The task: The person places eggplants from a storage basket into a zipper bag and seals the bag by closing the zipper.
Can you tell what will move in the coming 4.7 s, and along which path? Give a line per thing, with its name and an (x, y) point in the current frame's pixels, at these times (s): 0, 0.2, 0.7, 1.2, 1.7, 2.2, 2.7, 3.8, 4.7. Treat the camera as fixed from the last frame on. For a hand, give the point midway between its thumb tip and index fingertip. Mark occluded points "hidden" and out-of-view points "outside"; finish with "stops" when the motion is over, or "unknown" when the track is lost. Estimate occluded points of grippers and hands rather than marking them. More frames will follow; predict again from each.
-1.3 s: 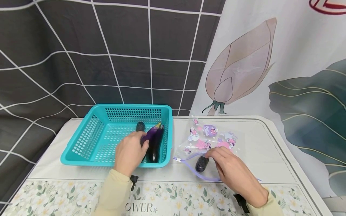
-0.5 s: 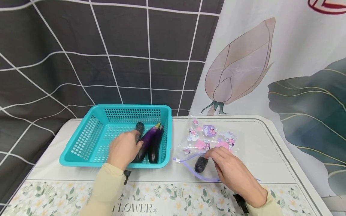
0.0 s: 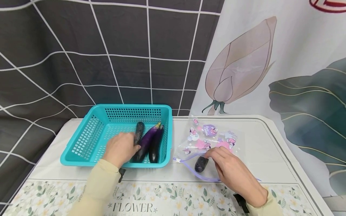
left hand: (139, 146) (139, 146) (135, 150) (133, 146) (134, 143) (133, 145) (133, 148) (132, 149) (130, 146)

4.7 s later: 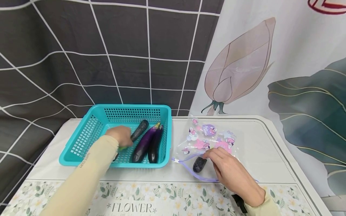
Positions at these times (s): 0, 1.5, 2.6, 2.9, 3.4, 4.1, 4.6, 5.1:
black eggplant with bright green stem: (136, 134) (136, 129) (139, 128) (141, 130) (147, 138) (152, 145) (159, 152) (166, 157)
left hand: (130, 146) (130, 143) (131, 139) (133, 141) (137, 148) (141, 156) (146, 161) (151, 165)

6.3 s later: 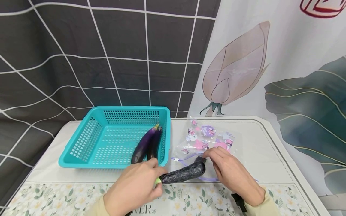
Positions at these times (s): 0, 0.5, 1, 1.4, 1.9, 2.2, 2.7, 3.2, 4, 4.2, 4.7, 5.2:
black eggplant with bright green stem: (181, 175) (185, 176) (188, 171) (192, 172) (194, 171) (195, 171) (196, 171) (197, 171) (200, 170) (200, 170) (201, 169) (203, 168)
left hand: (164, 178) (168, 182) (175, 181) (180, 178) (181, 178) (181, 179) (183, 178) (184, 179) (187, 178) (189, 177) (189, 177) (192, 176)

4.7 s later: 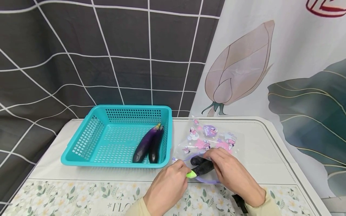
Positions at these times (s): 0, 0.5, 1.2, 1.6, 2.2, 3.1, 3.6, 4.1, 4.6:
black eggplant with bright green stem: (203, 169) (204, 168) (206, 166) stops
left hand: (191, 176) (193, 176) (194, 173) (195, 173) (197, 172) (198, 174) (196, 176) (189, 167) (180, 159)

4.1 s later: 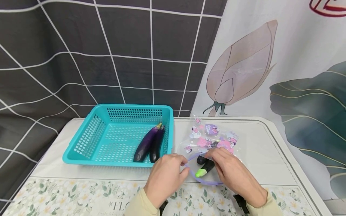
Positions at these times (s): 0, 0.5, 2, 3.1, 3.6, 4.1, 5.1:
left hand: (190, 167) (181, 159) (150, 137) (147, 135) (145, 133) (142, 138) (144, 153)

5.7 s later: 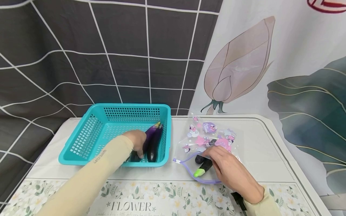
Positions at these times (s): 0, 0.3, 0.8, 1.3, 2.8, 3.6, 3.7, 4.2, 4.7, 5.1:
purple eggplant with yellow-green stem: (146, 140) (146, 140) (144, 140) (143, 138) (140, 135) (143, 134) (143, 134) (145, 136) (146, 138) (149, 141)
left hand: (143, 154) (142, 153) (140, 150) (139, 149) (134, 145) (140, 143) (140, 143) (141, 145) (142, 146) (144, 149)

